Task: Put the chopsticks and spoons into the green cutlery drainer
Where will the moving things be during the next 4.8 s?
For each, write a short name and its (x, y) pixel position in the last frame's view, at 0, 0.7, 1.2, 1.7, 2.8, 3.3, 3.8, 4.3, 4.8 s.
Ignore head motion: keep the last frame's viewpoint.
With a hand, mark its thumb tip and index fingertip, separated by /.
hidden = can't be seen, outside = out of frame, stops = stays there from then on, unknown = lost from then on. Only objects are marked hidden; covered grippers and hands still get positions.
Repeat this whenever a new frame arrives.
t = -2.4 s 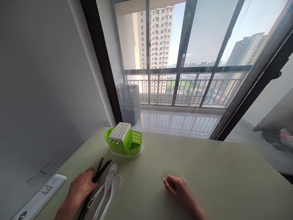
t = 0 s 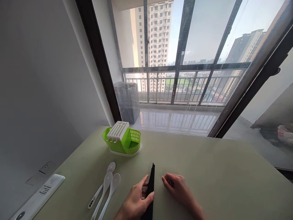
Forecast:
bunch of white spoons: (105, 190) (107, 190) (108, 188) (114, 187) (175, 191) (177, 194) (177, 195) (178, 201) (178, 201)
left hand: (155, 195)/(151, 176) (113, 189)/(103, 175) (113, 189)/(106, 181) (115, 186)/(116, 187) (183, 194)/(180, 179) outside/(172, 189) (187, 219)/(175, 193) (176, 195)/(167, 176) (128, 136)/(123, 129)
right hand: (162, 178)/(170, 187) (163, 178)/(170, 188) (163, 178)/(170, 188) (162, 178)/(170, 189) (167, 177)/(165, 174) (171, 181)/(166, 174) (169, 176)/(167, 177) (169, 177)/(166, 178) (168, 178)/(165, 179)

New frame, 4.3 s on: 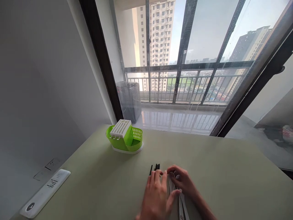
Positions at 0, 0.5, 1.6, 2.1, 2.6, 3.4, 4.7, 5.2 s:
green cutlery drainer: (125, 138) (125, 138) (172, 148) stops
pair of black chopsticks: (147, 192) (147, 192) (147, 192) (147, 192) (147, 192) (147, 192) (148, 192) (136, 185)
left hand: (176, 191)/(168, 172) (130, 133)/(125, 127) (181, 154)/(180, 141) (137, 152)/(142, 155) (136, 154)/(140, 161) (153, 181)/(145, 182) (150, 185)/(147, 182) (140, 174)/(140, 172)
right hand: (170, 174)/(167, 175) (169, 174)/(166, 176) (167, 174)/(166, 177) (170, 176)/(167, 177) (172, 175)/(170, 176) (195, 179)/(194, 177) (192, 180)/(191, 179) (193, 180)/(193, 179)

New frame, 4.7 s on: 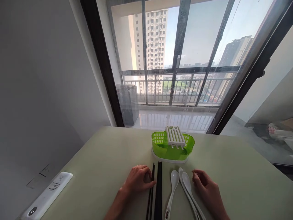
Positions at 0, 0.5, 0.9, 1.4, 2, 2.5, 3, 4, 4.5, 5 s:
pair of black chopsticks: (151, 191) (139, 184) (130, 171) (129, 171) (138, 166) (154, 175) (157, 169) (163, 131) (164, 132) (164, 130)
left hand: (154, 183)/(150, 180) (143, 173)/(143, 171) (139, 163)/(137, 166) (139, 162)/(136, 166) (145, 163)/(143, 164) (156, 174)/(155, 176) (157, 174)/(158, 181) (150, 166)/(153, 165) (153, 170)/(155, 168) (162, 189)/(156, 179)
right hand: (194, 174)/(192, 174) (195, 175)/(194, 175) (194, 175)/(193, 176) (194, 174)/(193, 176) (192, 176)/(191, 176) (162, 173)/(158, 171) (155, 163)/(154, 170) (162, 123)/(163, 128) (165, 119)/(166, 117) (165, 144)/(163, 145)

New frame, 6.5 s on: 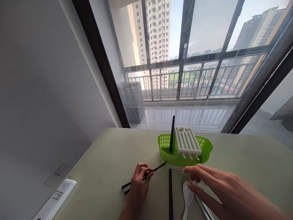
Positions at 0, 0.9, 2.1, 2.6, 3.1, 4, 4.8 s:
pair of black chopsticks: (145, 176) (162, 188) (169, 189) (170, 187) (170, 188) (178, 186) (192, 138)
left hand: (152, 172)/(152, 172) (164, 188)/(165, 192) unknown
right hand: (191, 185)/(183, 174) (164, 186)/(164, 193) (171, 177)/(173, 188) (172, 175)/(172, 180) (175, 174)/(177, 182) (181, 178)/(181, 187) unknown

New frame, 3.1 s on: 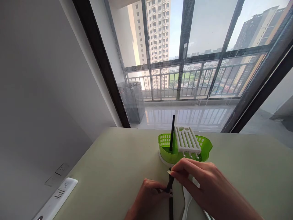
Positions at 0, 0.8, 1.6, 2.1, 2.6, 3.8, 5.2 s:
pair of black chopsticks: (170, 184) (173, 181) (167, 147) (161, 136) (162, 136) (165, 134) (169, 135)
right hand: (174, 172)/(176, 180) (181, 176)/(180, 184) unknown

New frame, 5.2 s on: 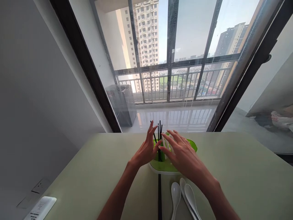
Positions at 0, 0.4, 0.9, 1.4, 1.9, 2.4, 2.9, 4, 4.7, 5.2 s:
pair of black chopsticks: (160, 197) (160, 197) (157, 202) (130, 202) (137, 176) (156, 172) (137, 137) (158, 142) (157, 143) (160, 146)
left hand: (161, 142)/(160, 126) (153, 142)/(152, 132) (155, 205)/(152, 196) (137, 193)/(142, 202) (127, 160)/(128, 153) (131, 149)/(133, 145) (127, 128)/(126, 127) (161, 135)/(154, 135) (159, 133)/(154, 137) (177, 187)/(174, 190)
right hand: (162, 146)/(162, 135) (177, 150)/(174, 137) (181, 184)/(169, 169) (177, 185)/(167, 172) (159, 187)/(156, 187) (174, 177)/(167, 181) (202, 166)/(194, 156) (197, 187)/(188, 178) (196, 190)/(186, 181) (198, 192)/(186, 183)

